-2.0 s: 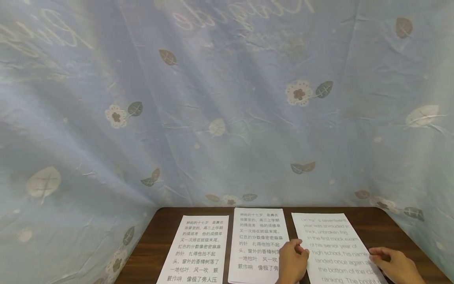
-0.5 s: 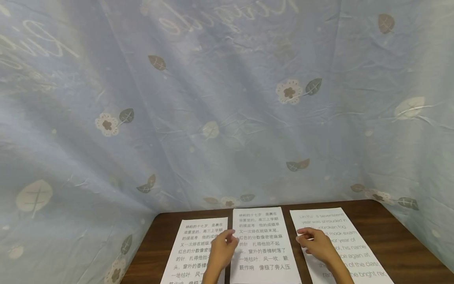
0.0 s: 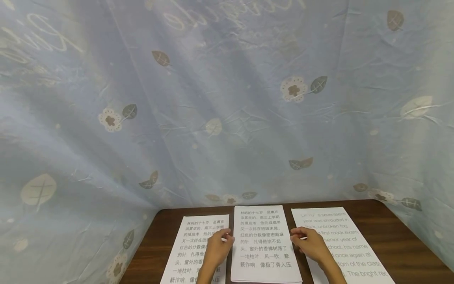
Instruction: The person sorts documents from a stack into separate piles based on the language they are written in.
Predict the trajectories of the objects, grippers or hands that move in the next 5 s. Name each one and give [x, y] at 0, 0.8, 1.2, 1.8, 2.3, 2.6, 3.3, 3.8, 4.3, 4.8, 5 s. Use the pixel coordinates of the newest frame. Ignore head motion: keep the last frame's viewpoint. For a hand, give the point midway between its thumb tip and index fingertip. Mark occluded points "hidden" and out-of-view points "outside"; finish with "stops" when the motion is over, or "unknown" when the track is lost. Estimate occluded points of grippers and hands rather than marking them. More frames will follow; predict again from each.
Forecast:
left hand: [232, 232] [233, 235] [234, 238] [236, 240] [236, 241] [236, 241] [236, 240] [236, 240] [234, 235] stops

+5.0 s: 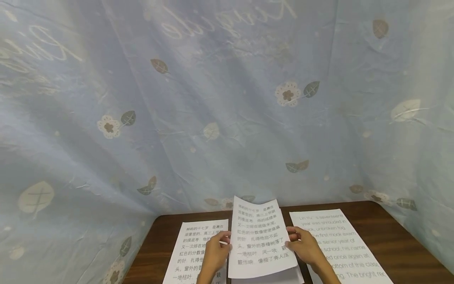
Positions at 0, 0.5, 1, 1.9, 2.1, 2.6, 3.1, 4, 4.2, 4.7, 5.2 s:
white sheet with Chinese text: [259, 237] [246, 236] [237, 237] [220, 241] [215, 242] [205, 245] [200, 246] [199, 254] stops
left hand: [230, 239] [218, 239] [208, 240] [189, 245] [185, 247] [175, 251] [171, 252] [171, 257] stops
right hand: [284, 236] [274, 235] [265, 238] [248, 244] [243, 244] [232, 245] [227, 248] [225, 254] stops

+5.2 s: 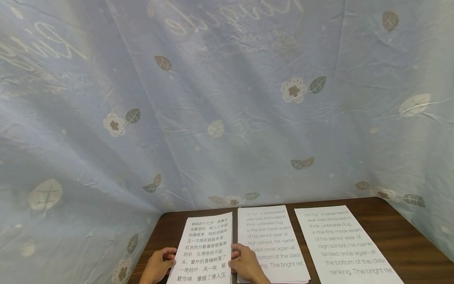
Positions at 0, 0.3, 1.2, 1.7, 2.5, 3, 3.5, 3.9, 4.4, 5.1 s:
left hand: [176, 256] [176, 255] [189, 243] [206, 237] [231, 232] [242, 232] [240, 234] [239, 236] [242, 240] [243, 237]
right hand: [229, 253] [230, 252] [250, 247] [270, 243] [292, 239] [297, 238] [296, 238] [295, 239] [294, 241] [293, 237]

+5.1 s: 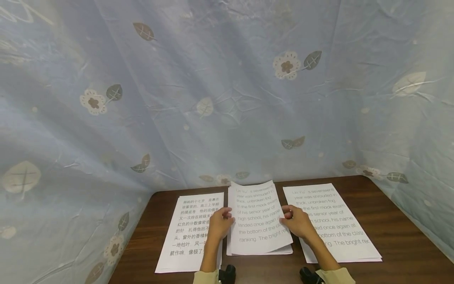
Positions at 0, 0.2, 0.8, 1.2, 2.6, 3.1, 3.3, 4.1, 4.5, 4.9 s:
white sheet with English text: [257, 217] [258, 216] [256, 211] [256, 210] [286, 212] [304, 213] [311, 213] [328, 214] stops
left hand: [232, 214] [232, 213] [228, 209] [227, 209] [256, 210] [273, 211] [279, 211] [296, 212] stops
right hand: [280, 213] [280, 212] [281, 210] [281, 210] [312, 212] [332, 215] [339, 215] [357, 214] stops

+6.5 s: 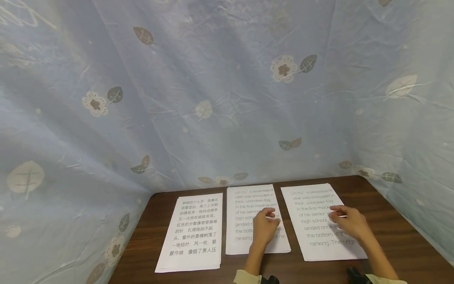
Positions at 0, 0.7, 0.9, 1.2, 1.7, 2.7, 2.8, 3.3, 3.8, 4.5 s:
left hand: [276, 214] [242, 211] [235, 210] [227, 209] [224, 208] [225, 211] [225, 211] [227, 214] [227, 218] [229, 218]
right hand: [328, 210] [299, 212] [293, 211] [285, 210] [283, 212] [283, 212] [283, 213] [282, 214] [280, 217] [278, 216]

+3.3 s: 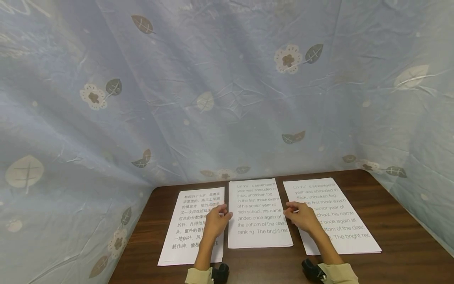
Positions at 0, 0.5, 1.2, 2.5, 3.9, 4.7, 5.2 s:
white sheet with English text: [256, 211] [256, 211] [256, 212] [256, 208] [272, 206] [303, 204] [321, 203]
left hand: [229, 208] [229, 212] [231, 212] [229, 208] [247, 206] [275, 205] [288, 205]
right hand: [284, 208] [282, 211] [280, 210] [281, 207] [296, 203] [330, 204] [348, 205]

